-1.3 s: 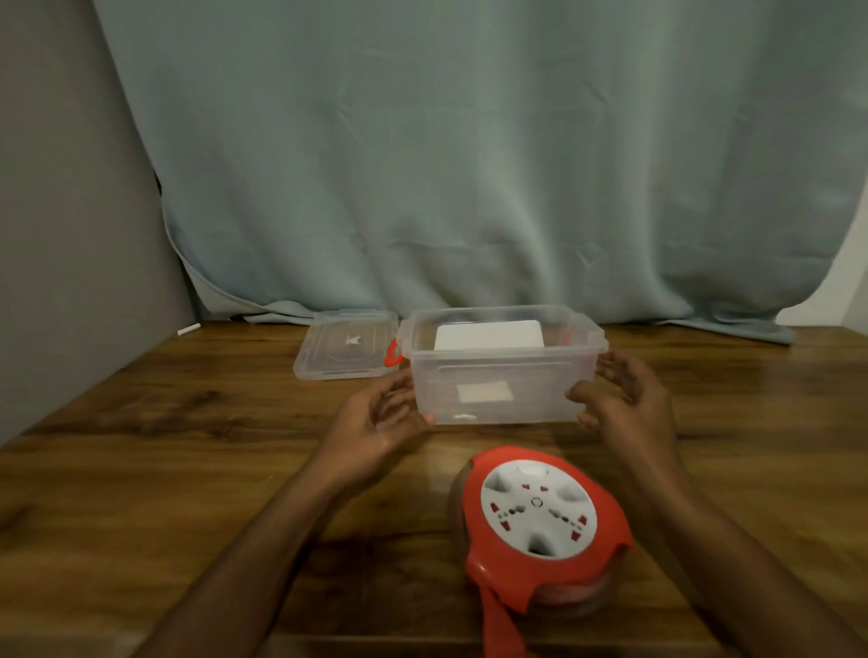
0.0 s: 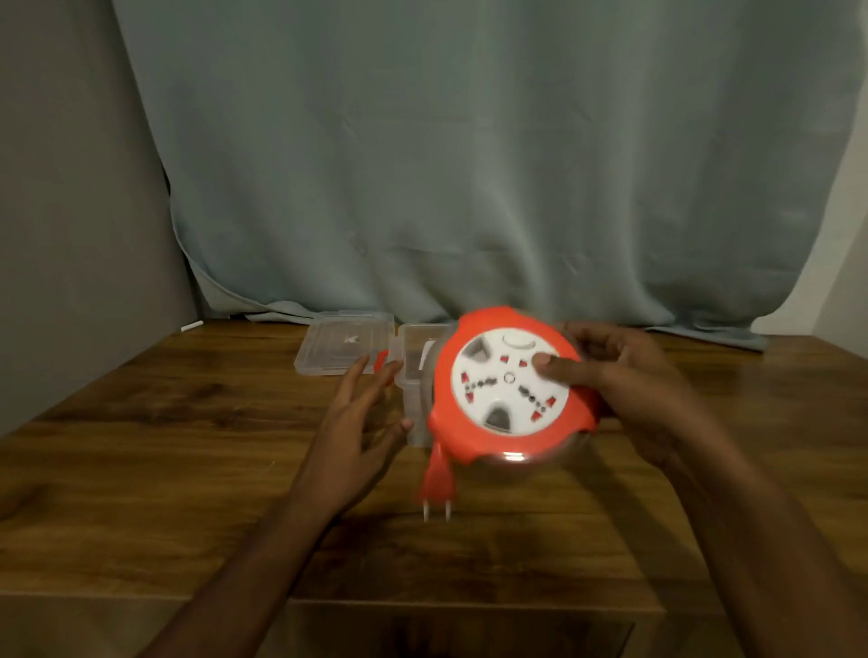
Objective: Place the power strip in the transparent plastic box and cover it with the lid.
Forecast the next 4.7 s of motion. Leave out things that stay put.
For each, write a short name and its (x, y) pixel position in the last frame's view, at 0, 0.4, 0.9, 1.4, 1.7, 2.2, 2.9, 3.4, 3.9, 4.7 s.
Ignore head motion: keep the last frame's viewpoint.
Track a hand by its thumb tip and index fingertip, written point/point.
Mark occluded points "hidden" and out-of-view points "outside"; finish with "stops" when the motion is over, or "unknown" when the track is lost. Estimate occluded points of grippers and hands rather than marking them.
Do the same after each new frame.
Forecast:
red and white round power strip: (511, 384) (504, 312) (478, 377) stops
transparent plastic lid: (346, 343) (346, 343) (346, 343) (346, 343) (346, 343) (349, 341) (364, 218) (478, 330) (490, 350) (487, 354)
left hand: (412, 420)/(399, 355) (408, 419)/(400, 355) (419, 416)/(403, 351) (419, 416)/(399, 350) (421, 404)/(399, 350) (364, 383)/(360, 361) (281, 198)/(298, 196) (382, 317)/(389, 321) (403, 339)/(382, 313) (423, 326)/(422, 308)
right hand: (539, 360)/(543, 328) (530, 307)/(559, 285) (503, 369)/(529, 340) (546, 320)/(557, 313) (581, 364)/(573, 352) (589, 362)/(569, 353) (611, 353)/(607, 352) (577, 322)/(577, 324) (568, 351)/(577, 349) (542, 338)/(537, 324)

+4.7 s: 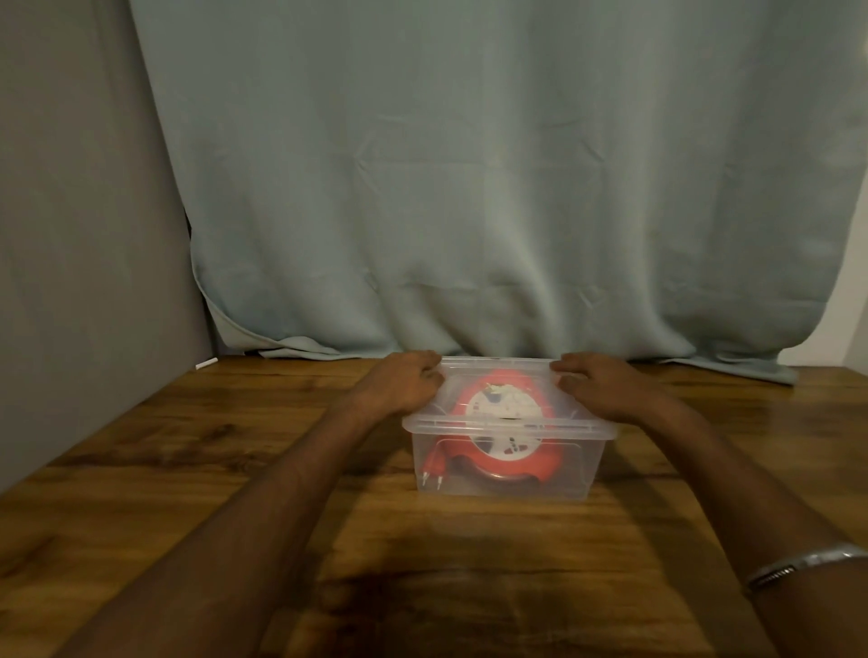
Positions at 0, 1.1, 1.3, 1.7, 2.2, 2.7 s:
left hand: (438, 367)/(436, 347) (417, 392)/(423, 402) (425, 397)/(425, 403) (415, 387)/(395, 398) (424, 373)/(403, 373) (437, 434)/(437, 372)
right hand: (561, 378)/(554, 363) (589, 392)/(613, 412) (584, 389)/(605, 395) (585, 391)/(609, 403) (594, 371)/(606, 363) (572, 476)/(572, 432)

